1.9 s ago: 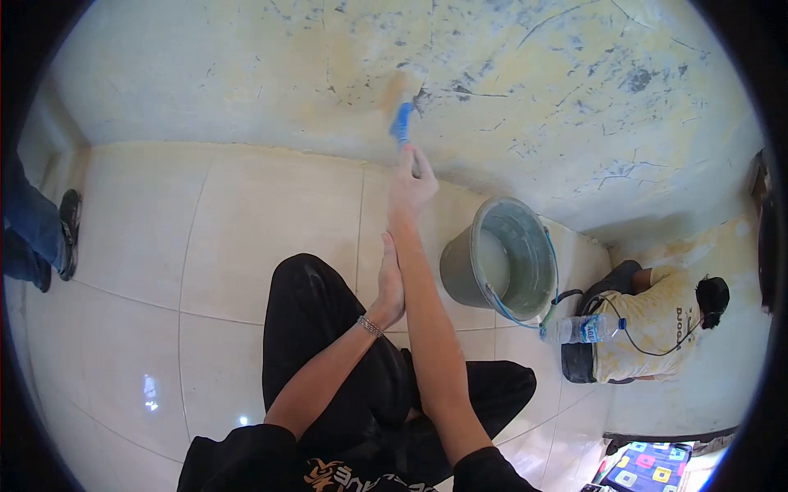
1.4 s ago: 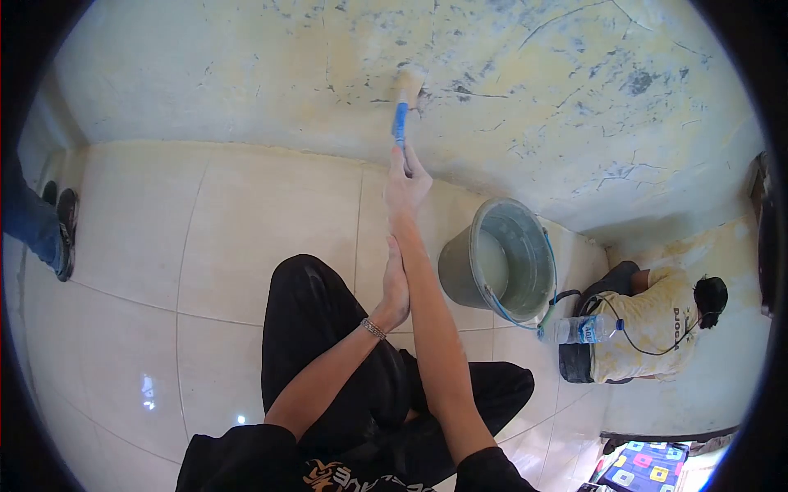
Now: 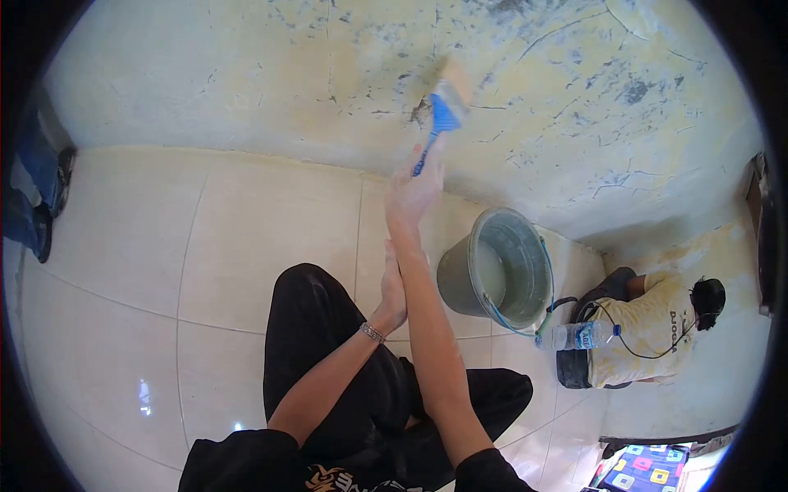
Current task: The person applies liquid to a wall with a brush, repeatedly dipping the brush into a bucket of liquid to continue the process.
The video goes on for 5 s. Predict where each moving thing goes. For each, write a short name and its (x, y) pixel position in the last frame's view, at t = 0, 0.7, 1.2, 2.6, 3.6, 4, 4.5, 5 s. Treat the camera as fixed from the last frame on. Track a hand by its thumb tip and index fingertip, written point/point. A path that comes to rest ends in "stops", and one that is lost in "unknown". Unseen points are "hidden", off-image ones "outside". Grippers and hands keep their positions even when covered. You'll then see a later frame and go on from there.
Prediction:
wide paintbrush with blue handle: (443, 113) (394, 138) (393, 127) (399, 122) (395, 136) (392, 139) (387, 145) (380, 157)
left hand: (384, 241)/(420, 266) (378, 250)/(417, 268) (377, 248)/(413, 265) (374, 240)/(410, 252) (376, 247)/(412, 258) stops
right hand: (414, 149)/(440, 132) (388, 171)/(400, 152) (380, 166)/(393, 145) (386, 161)/(400, 141) (383, 173)/(397, 149) (381, 175)/(394, 153) (379, 179)/(391, 157) (377, 188)/(385, 169)

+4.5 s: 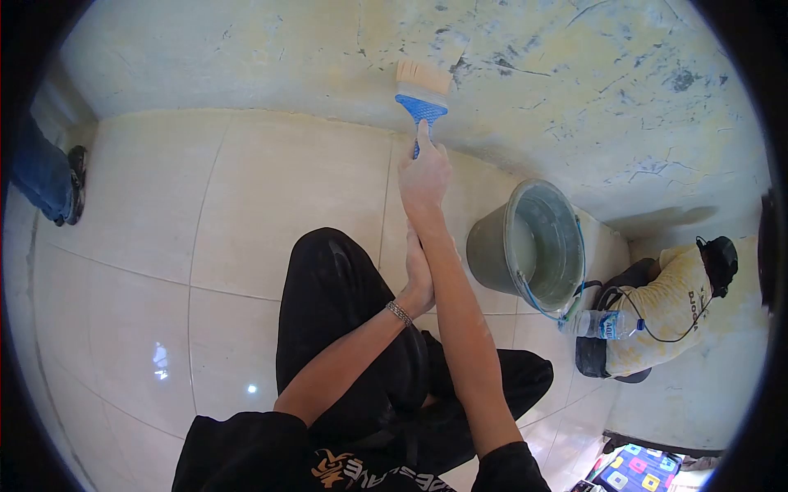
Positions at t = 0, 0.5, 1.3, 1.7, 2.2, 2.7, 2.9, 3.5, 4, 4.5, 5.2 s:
wide paintbrush with blue handle: (421, 107) (412, 119) (430, 105) (429, 97) (425, 106) (425, 108) (424, 107) (412, 137) (444, 128) (480, 135) (488, 120)
left hand: (411, 222)/(447, 239) (410, 223)/(451, 237) (413, 225)/(451, 232) (410, 221)/(449, 232) (411, 224)/(450, 236) (412, 224)/(449, 235) (410, 223)/(448, 234) (410, 229)/(447, 237) (422, 235)/(457, 242) (429, 231)/(454, 248) (420, 229)/(448, 234)
right hand: (411, 144)/(425, 120) (408, 154)/(418, 133) (426, 146)/(439, 122) (420, 138)/(432, 115) (417, 145)/(429, 123) (415, 147)/(429, 123) (415, 147)/(429, 123) (416, 167)/(420, 149) (433, 164)/(447, 145) (470, 164)/(480, 158) (468, 145)/(480, 140)

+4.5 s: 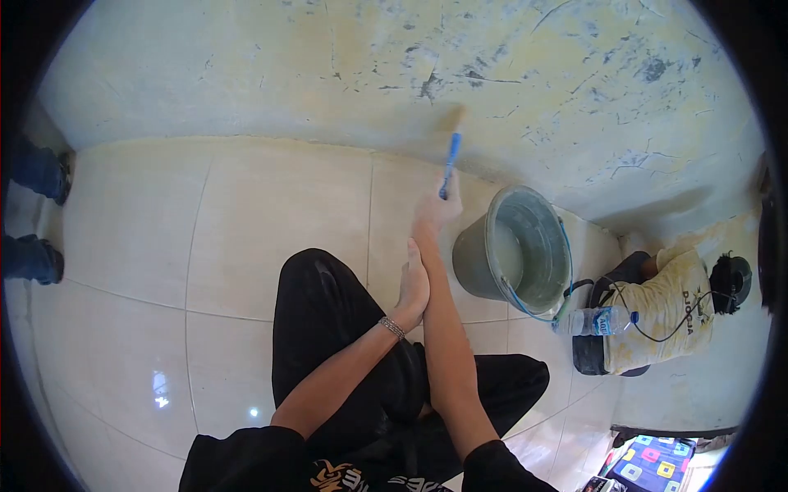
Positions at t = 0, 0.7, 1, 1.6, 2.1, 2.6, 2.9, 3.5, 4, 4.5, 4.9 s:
wide paintbrush with blue handle: (454, 145) (460, 130) (404, 123) (455, 114) (379, 151) (363, 138) (348, 131) (375, 137) (466, 169) (382, 144) (286, 120)
left hand: (409, 240)/(436, 257) (399, 238)/(428, 242) (420, 241)/(450, 246) (410, 232)/(442, 243) (409, 242)/(439, 249) (397, 235)/(434, 242) (385, 229)/(417, 227) (396, 232)/(422, 242) (425, 238)/(444, 258) (398, 243)/(432, 246) (342, 209)/(380, 206)
right hand: (446, 174)/(456, 167) (442, 156)/(454, 150) (410, 159)/(417, 149) (437, 146)/(454, 138) (391, 174)/(397, 167) (376, 160)/(380, 156) (359, 152)/(361, 152) (388, 160)/(390, 157) (458, 181)/(455, 176) (386, 169)/(390, 163) (302, 138)/(303, 137)

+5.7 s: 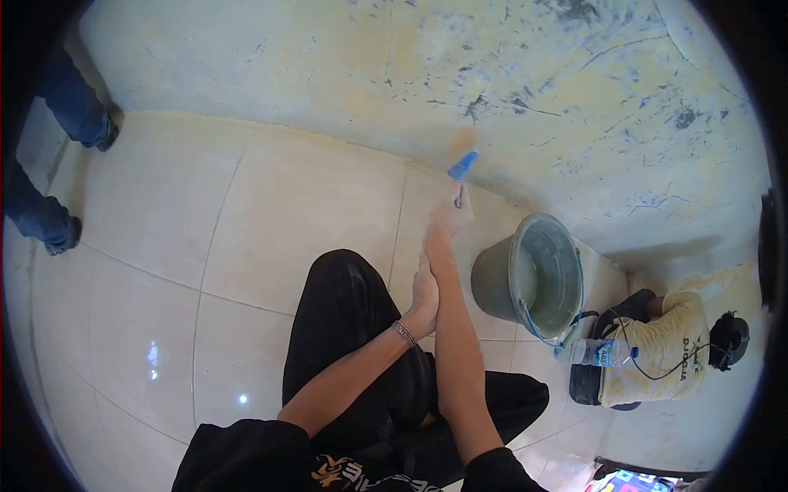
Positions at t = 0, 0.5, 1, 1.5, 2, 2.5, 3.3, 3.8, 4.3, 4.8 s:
wide paintbrush with blue handle: (463, 164) (466, 174) (391, 156) (438, 145) (528, 129) (668, 81) (579, 132) hidden hidden (706, 113)
left hand: (421, 252)/(446, 262) (429, 252)/(454, 258) (420, 256)/(443, 259) (433, 254)/(455, 268) (460, 240)/(477, 255) (454, 232)/(464, 250) (451, 232)/(455, 250) (448, 229)/(450, 246) (456, 230)/(458, 247) (454, 232)/(456, 247)
right hand: (458, 184)/(456, 179) (453, 186)/(449, 183) (391, 187)/(390, 180) (437, 181)/(445, 169) (532, 159)/(537, 165) (686, 114)/(684, 117) (583, 162)/(588, 150) unknown

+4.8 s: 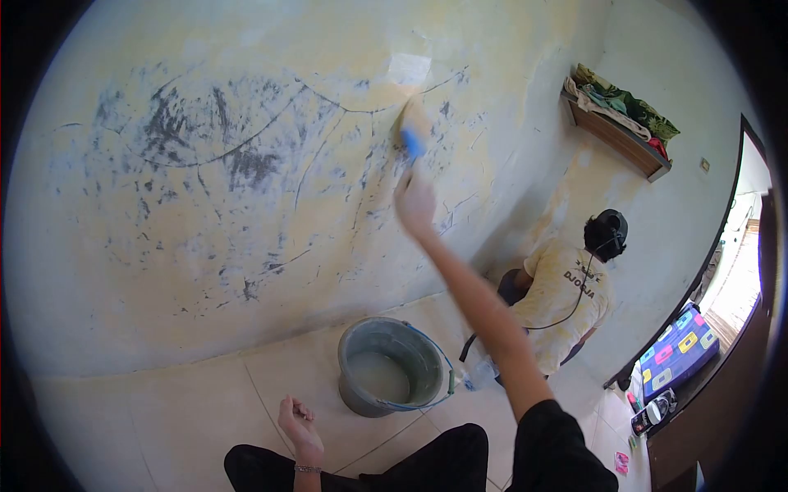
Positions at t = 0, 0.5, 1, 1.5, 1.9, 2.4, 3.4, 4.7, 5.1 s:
wide paintbrush with blue handle: (412, 140) (401, 174) (478, 31) (388, 99) (384, 108) outside (165, 143) (204, 140) outside
right hand: (406, 171)/(413, 162) (434, 181)/(428, 169) (495, 38)/(499, 36) (384, 141)/(400, 117) (419, 116)/(414, 107) outside (192, 136)/(200, 135) (246, 129)/(238, 125) outside

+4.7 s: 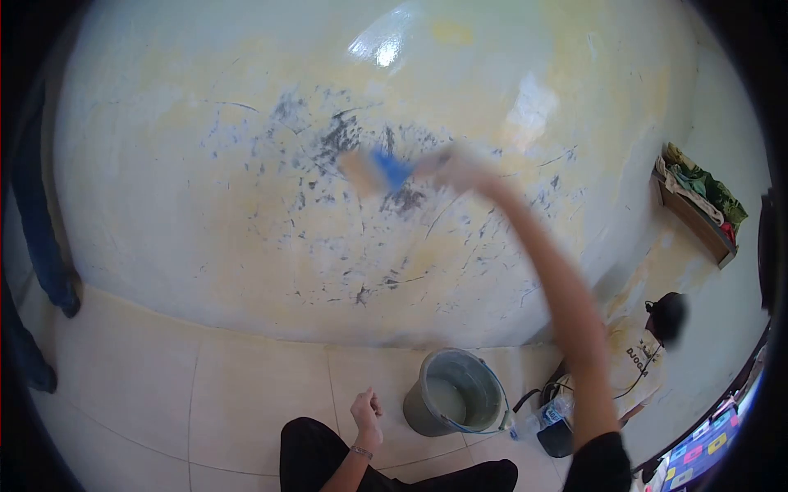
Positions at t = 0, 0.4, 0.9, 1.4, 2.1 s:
wide paintbrush with blue handle: (387, 170) (498, 6) (307, 91) (302, 141) (356, 195)
right hand: (423, 174)/(413, 167) (508, 4)/(513, 16) (307, 147)/(316, 109) (333, 135)/(331, 137) (377, 255)/(369, 214)

